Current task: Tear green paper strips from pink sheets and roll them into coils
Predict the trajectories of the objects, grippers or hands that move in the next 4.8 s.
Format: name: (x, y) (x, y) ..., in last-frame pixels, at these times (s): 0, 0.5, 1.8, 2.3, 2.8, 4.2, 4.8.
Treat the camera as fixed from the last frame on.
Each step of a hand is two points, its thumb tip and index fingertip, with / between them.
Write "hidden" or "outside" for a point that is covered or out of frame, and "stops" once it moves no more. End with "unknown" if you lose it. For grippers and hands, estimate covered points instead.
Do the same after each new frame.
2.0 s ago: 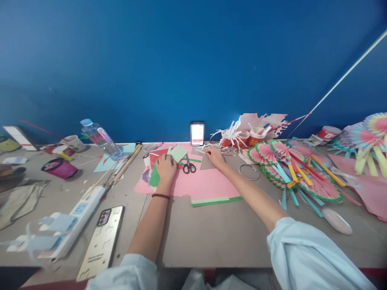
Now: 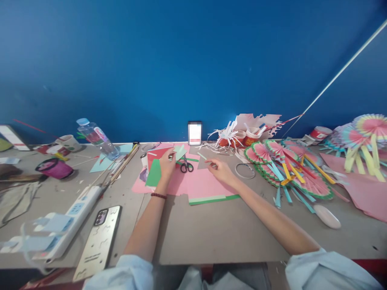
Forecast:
long light green paper strip: (175, 153) (213, 171) (242, 191) (242, 192) (238, 193) (240, 188) (240, 187)
left hand: (174, 155)/(176, 150) (212, 173)/(212, 166) (220, 206)/(220, 205) (220, 206)/(220, 206) (222, 210)/(222, 204) stops
right hand: (208, 167)/(205, 163) (215, 165)/(218, 166) (238, 196)/(229, 193) (238, 198)/(227, 195) (237, 192)/(233, 191) (240, 187)/(239, 190) (240, 186)/(239, 189)

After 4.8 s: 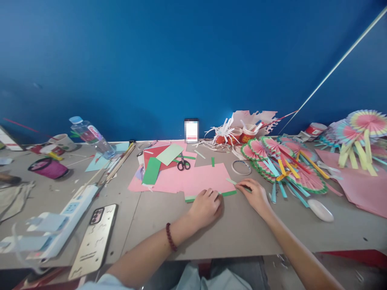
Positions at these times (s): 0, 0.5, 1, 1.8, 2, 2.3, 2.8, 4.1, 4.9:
long light green paper strip: (237, 184) (236, 185) (238, 186) (231, 190) (225, 187) stops
left hand: (219, 206)/(220, 200) (220, 206)/(220, 201) (220, 206)/(219, 200) (215, 200)/(214, 200) (210, 198)/(211, 198) (210, 197)/(210, 196) (212, 198)/(214, 195) (214, 200)/(218, 197) (214, 201)/(218, 198)
right hand: (237, 183)/(236, 186) (237, 183)/(236, 188) (237, 183)/(236, 187) (231, 189)/(228, 192) (223, 187)/(223, 189) (222, 187)/(220, 192) (225, 188)/(223, 195) (225, 188)/(221, 190) (225, 187)/(221, 189)

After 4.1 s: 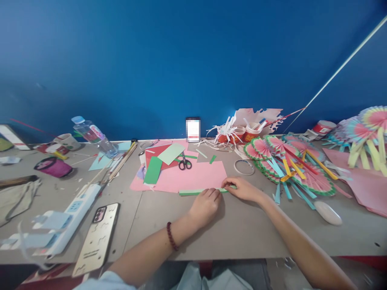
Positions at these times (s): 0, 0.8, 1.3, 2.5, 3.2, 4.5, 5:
left hand: (216, 200)/(220, 197) (216, 201)/(220, 198) (220, 203)/(221, 198) (227, 207)/(227, 197) (228, 207)/(226, 194) (229, 205)/(230, 194) (230, 205)/(230, 193)
right hand: (226, 188)/(222, 190) (226, 187)/(222, 189) (229, 187)/(228, 188) stops

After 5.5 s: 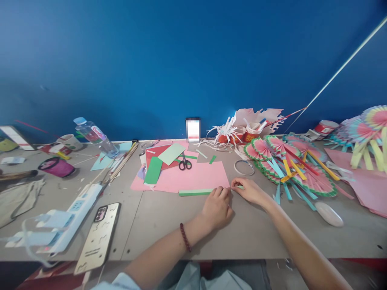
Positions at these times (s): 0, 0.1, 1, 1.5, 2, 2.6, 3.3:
long light green paper strip: (232, 188) (232, 188) (236, 186) (236, 182) (226, 164) (229, 167) (229, 167)
light green paper sheet: (171, 153) (171, 153) (171, 153) (171, 153) (171, 153) (175, 150) (165, 147)
left hand: (230, 206)/(231, 194) (229, 206)/(231, 193) (229, 207)/(232, 192) (226, 206)/(230, 197) (228, 205)/(232, 195) (170, 156)/(163, 151) (161, 154)/(161, 150)
right hand: (233, 187)/(231, 189) (233, 187)/(231, 189) (233, 184)/(234, 185) (231, 175)/(228, 175) (226, 163)/(219, 164) (190, 166)/(189, 169) (190, 169)/(193, 170)

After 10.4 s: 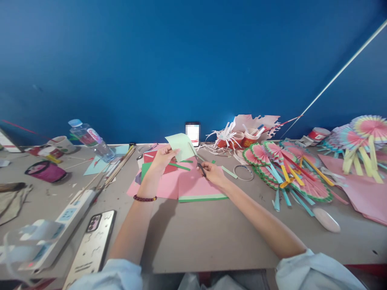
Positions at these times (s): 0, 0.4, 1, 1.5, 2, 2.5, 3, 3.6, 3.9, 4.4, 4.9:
light green paper sheet: (181, 147) (178, 150) (182, 150) (182, 151) (182, 150) (180, 152) (182, 153) stops
left hand: (185, 151)/(181, 150) (182, 146)/(178, 148) (188, 150)/(184, 150) (189, 152)/(187, 150) (189, 152)/(187, 149) (186, 148)/(182, 148) (190, 150)/(187, 151) (191, 151)/(188, 151) (193, 151)/(189, 150) stops

